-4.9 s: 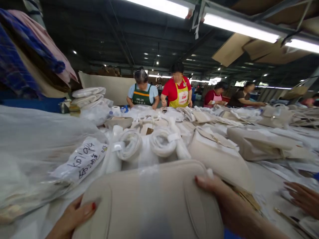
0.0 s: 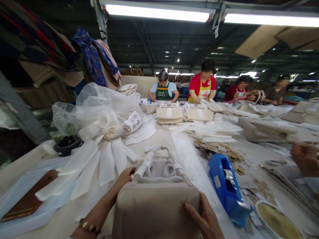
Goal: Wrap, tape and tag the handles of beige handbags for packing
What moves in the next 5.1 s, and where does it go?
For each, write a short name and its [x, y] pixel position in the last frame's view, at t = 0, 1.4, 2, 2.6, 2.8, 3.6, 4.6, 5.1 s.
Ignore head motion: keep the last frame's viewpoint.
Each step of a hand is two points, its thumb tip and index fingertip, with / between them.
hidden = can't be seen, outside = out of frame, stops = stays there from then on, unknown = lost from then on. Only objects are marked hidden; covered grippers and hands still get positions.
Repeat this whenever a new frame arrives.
beige handbag with wrapped handles: [159, 204] [159, 199] [159, 201] [156, 204] [157, 204] [160, 202] [161, 189] [160, 187]
left hand: [138, 168]/[138, 169] [137, 195]/[135, 181] [140, 188]/[134, 189] [140, 185]/[135, 178] [138, 176]/[145, 170] [163, 178]/[167, 177] unknown
right hand: [187, 200]/[188, 190] [180, 193]/[179, 183] [177, 187]/[180, 188] [174, 184]/[179, 184] [174, 184]/[179, 183] [175, 185]/[179, 184] [173, 188]/[179, 184] unknown

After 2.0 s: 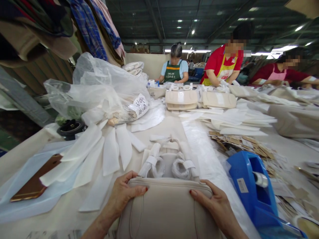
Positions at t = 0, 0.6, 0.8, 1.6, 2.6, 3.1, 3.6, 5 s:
beige handbag with wrapped handles: [168, 202] [164, 206] [166, 209] [170, 207] [173, 184] [171, 180] [171, 183] [167, 168]
left hand: [146, 188]/[140, 185] [146, 181]/[141, 171] [144, 171]/[153, 164] [174, 176]/[178, 175] unknown
right hand: [192, 190]/[193, 189] [186, 184]/[192, 182] [187, 185]/[191, 181] [188, 185]/[192, 182] [185, 188]/[191, 182] unknown

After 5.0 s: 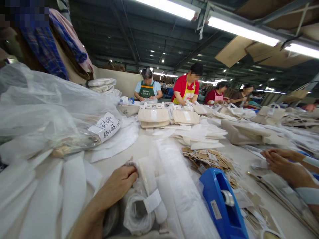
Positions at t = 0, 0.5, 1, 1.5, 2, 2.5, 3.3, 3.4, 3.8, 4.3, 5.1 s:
beige handbag with wrapped handles: [130, 222] [140, 228] [146, 220] [148, 210] outside stops
translucent white wrapping strip: hidden hidden [167, 177] [172, 179] [159, 185] [147, 182] [137, 174] [136, 173] [132, 158] [132, 233] outside
left hand: [137, 172]/[141, 179] [151, 180]/[152, 183] [150, 179]/[153, 169] [149, 179]/[154, 173] [147, 169]/[150, 174] [140, 160]/[142, 171] [136, 162]/[132, 151] [135, 162]/[130, 151] [121, 158]/[125, 156] [130, 159]/[133, 158] outside

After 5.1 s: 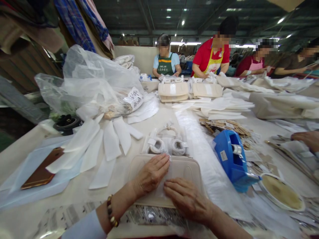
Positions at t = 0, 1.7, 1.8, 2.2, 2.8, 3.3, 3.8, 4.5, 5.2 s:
translucent white wrapping strip: [164, 176] [164, 174] [166, 172] [167, 157] [167, 152] [163, 153] [163, 156] [166, 159] [165, 172]
left hand: [165, 170]/[170, 164] [171, 173]/[170, 176] [171, 175]/[172, 176] [170, 175]/[171, 175] [170, 175]/[172, 174] [170, 176]/[171, 177] [171, 177]/[176, 169] [167, 171]/[167, 172] [167, 146]/[167, 146]

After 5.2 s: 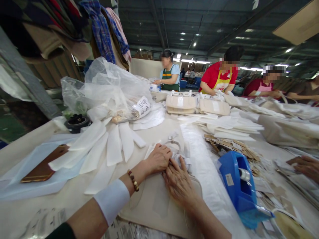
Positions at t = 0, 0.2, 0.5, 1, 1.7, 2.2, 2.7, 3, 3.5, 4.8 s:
translucent white wrapping strip: [164, 186] [163, 193] [165, 189] [164, 198] [162, 197] [160, 197] [161, 203] [158, 212] [157, 217] [165, 194]
left hand: [170, 157]/[170, 157] [168, 162]/[170, 160] [160, 181]/[169, 171] [155, 185]/[167, 177] [156, 184]/[167, 177] [156, 185]/[167, 178] [163, 189]/[170, 182] [166, 198]/[170, 182] [163, 223]/[169, 182] [154, 214]/[158, 217]
right hand: [166, 173]/[161, 164] [166, 175]/[161, 165] [164, 189]/[162, 174] [182, 210]/[162, 191] [177, 212]/[159, 190] [164, 205]/[157, 202] [162, 208]/[153, 205] [159, 237]/[151, 230] outside [168, 178]/[168, 189]

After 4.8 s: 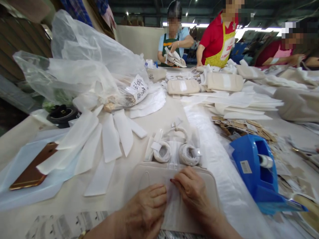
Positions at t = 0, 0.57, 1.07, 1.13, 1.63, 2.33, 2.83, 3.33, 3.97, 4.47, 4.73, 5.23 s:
translucent white wrapping strip: [173, 193] [174, 191] [175, 188] [175, 187] [175, 186] [173, 192] [174, 186] [174, 188] [172, 185] [175, 190] stops
piece of clear tape: hidden hidden [290, 188] [288, 187] [288, 229] [201, 187] [174, 171] [171, 175] [173, 168] stops
piece of clear tape: hidden hidden hidden hidden hidden hidden hidden hidden hidden [284, 183] [295, 190] [284, 221]
left hand: [163, 217]/[168, 218] [165, 203]/[175, 194] [170, 206]/[180, 200] [171, 206]/[181, 201] [170, 205]/[180, 199] [168, 203]/[176, 195] [168, 206]/[174, 196] [169, 205]/[174, 197] [171, 213]/[176, 193] [175, 217]/[180, 200] [173, 214]/[180, 200] [171, 212]/[178, 198]
right hand: [175, 175]/[177, 187] [184, 180]/[178, 178] [292, 185]/[283, 189] [288, 184]/[281, 187] [294, 232]/[280, 229] [205, 193]/[212, 204] [186, 175]/[189, 180] [174, 170]/[175, 170] [178, 225]/[166, 214] [298, 186]/[288, 192] [309, 200]/[298, 201] [290, 231]/[282, 232]

